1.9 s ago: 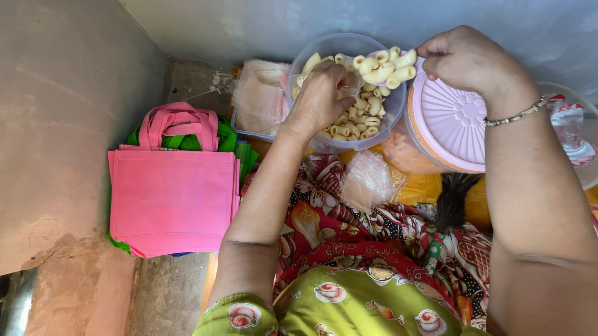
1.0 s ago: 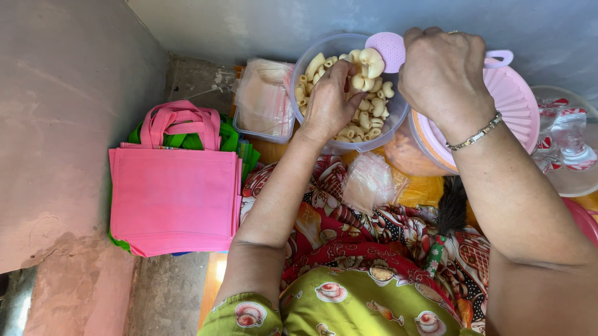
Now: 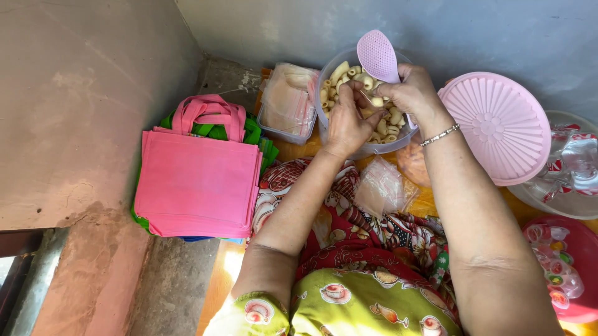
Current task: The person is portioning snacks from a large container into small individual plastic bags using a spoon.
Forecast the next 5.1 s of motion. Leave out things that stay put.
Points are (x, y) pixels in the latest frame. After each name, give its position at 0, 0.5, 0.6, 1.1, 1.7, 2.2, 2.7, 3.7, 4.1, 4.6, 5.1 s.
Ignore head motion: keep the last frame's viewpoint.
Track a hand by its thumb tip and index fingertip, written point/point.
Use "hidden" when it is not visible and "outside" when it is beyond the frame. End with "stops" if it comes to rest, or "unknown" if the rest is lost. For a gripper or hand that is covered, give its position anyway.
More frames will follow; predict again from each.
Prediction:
lilac plastic spoon: (388, 75) (403, 65) (410, 63) (408, 77) (402, 90) (397, 101) (390, 104) (420, 103) (407, 105) (424, 103) (413, 114)
small plastic bag of macaroni snacks: (370, 103) (377, 100) (376, 101) (383, 121) (384, 136) (382, 146) (382, 150) (376, 143) (381, 144) (374, 140) (376, 149)
left hand: (381, 115)/(359, 88) (380, 114)/(382, 79) (383, 106)/(387, 91) (388, 106)/(397, 96) (395, 122)/(407, 122) (398, 135)/(403, 117) (387, 131)/(396, 120) (379, 116)/(387, 111) (381, 118)/(385, 124) (388, 136)/(394, 130) (390, 132)/(395, 125)
right hand: (376, 89)/(378, 77) (384, 87)/(387, 70) (383, 82)/(387, 62) (396, 98)/(398, 93) (392, 112)/(409, 107) (400, 129)/(412, 110) (395, 123)/(403, 123) (402, 125)/(404, 114) (395, 130)/(412, 126) (406, 121)/(424, 121) (405, 135)/(407, 133)

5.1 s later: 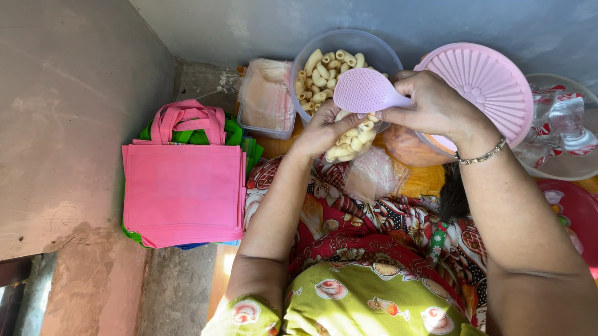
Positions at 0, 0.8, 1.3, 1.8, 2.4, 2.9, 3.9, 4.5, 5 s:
lilac plastic spoon: (385, 95) (398, 74) (439, 117) (354, 140) (348, 98) (341, 84) (477, 111) (524, 119) (524, 119)
small plastic bag of macaroni snacks: (353, 135) (351, 122) (314, 132) (261, 156) (249, 168) (275, 172) (386, 109) (369, 101) (377, 124)
round pink ribbed lid: (475, 96) (475, 96) (474, 99) (376, 92) (352, 80) stops
left hand: (364, 116)/(370, 108) (353, 101)/(353, 92) (296, 108)/(294, 100) (239, 140)/(234, 134) (225, 153)/(222, 150) (261, 153)/(256, 147) (391, 99)/(391, 83) (376, 97)/(379, 75) (391, 105)/(391, 92)
right hand: (379, 117)/(382, 115) (376, 89)/(388, 92) (426, 129)/(432, 120) (348, 145)/(351, 140) (344, 114)/(349, 101) (353, 89)/(347, 91) (452, 105)/(469, 93) (373, 103)/(379, 82) (398, 106)/(405, 97)

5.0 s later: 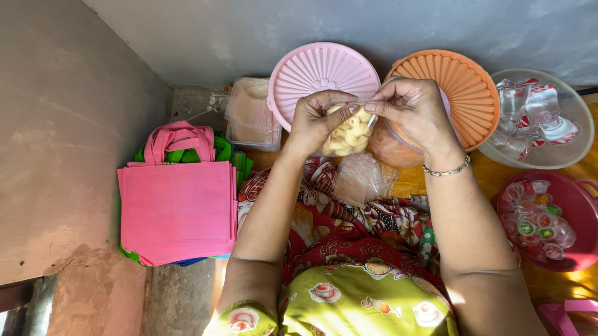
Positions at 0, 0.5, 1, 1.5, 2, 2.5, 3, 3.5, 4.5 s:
small plastic bag of macaroni snacks: (349, 128) (366, 153) (371, 149) (367, 155) (364, 156) (362, 167) stops
left hand: (358, 109)/(357, 98) (377, 127)/(377, 125) (371, 134)/(372, 123) (371, 139)/(374, 134) (380, 157)/(365, 134) (376, 163)/(363, 138) (369, 154)/(368, 144) (369, 152)/(367, 146) (367, 162)/(364, 154)
right hand: (366, 110)/(371, 101) (378, 133)/(380, 128) (379, 147)/(381, 124) (378, 136)/(372, 126) (374, 147)/(373, 129) (381, 148)/(380, 137) (381, 145)/(384, 146) (376, 144)/(376, 150) (379, 148)/(382, 153)

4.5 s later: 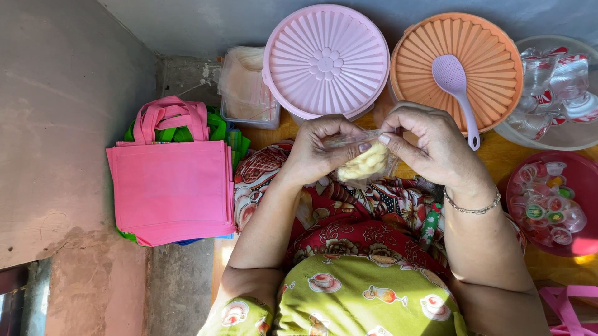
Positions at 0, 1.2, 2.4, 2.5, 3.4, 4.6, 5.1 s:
small plastic bag of macaroni snacks: (363, 159) (360, 163) (350, 163) (351, 165) (375, 123) (366, 180) (368, 184)
left hand: (368, 150)/(365, 140) (349, 142)/(347, 144) (354, 154)/(345, 159) (353, 150)/(346, 155) (399, 188)/(357, 106) (364, 166)/(362, 164) (366, 172)/(363, 174)
right hand: (381, 133)/(384, 140) (377, 141)/(378, 143) (364, 165)/(365, 159) (357, 158)/(363, 158) (387, 122)/(390, 135) (385, 165)/(388, 167) (374, 166)/(377, 170)

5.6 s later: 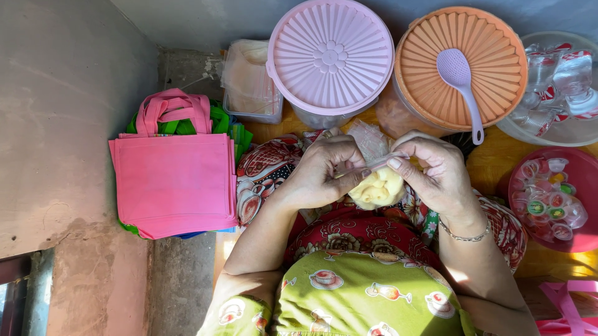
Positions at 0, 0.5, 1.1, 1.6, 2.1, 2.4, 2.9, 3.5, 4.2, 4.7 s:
small plastic bag of macaroni snacks: (377, 184) (381, 183) (378, 194) (332, 102) (315, 68) (304, 62) stops
left hand: (366, 175)/(361, 174) (356, 186)/(346, 189) (360, 170)/(356, 176) (298, 89)/(301, 99) (276, 64)/(278, 60) (270, 59)/(243, 42) (284, 127)/(281, 137) (293, 154)/(284, 133) (313, 138)/(303, 123) (319, 136)/(315, 142)
right hand: (388, 159)/(392, 167) (404, 165)/(404, 169) (385, 159)/(391, 164) (356, 111)/(358, 99) (334, 72)/(336, 54) (342, 78)/(343, 66) (376, 169)/(378, 163) (369, 176)/(368, 171) (360, 181)/(358, 176) (362, 183)/(359, 178)

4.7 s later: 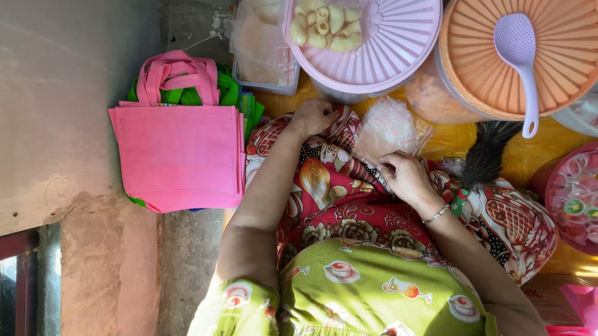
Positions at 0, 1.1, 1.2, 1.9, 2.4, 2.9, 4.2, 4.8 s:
bunch of empty clear zip bags: (262, 44) (262, 44) (249, 28) hidden (275, 192) (289, 163) (286, 156) hidden
single empty clear zip bag: hidden hidden hidden hidden (350, 158) (352, 144) (362, 136) (420, 116)
left hand: (337, 112)/(332, 118) (289, 73)/(268, 56) (285, 72)/(274, 67) (249, 80)/(236, 61) (298, 133)/(295, 111) (316, 120)/(302, 102) (333, 159)/(322, 118) (240, 79)/(232, 75)
right hand: (381, 167)/(378, 161) (377, 168)/(374, 162) (377, 167)/(375, 161) (374, 165)/(370, 157) (368, 153)/(363, 144) (362, 171)/(364, 152) (407, 140)/(400, 165) (439, 139)/(435, 134)

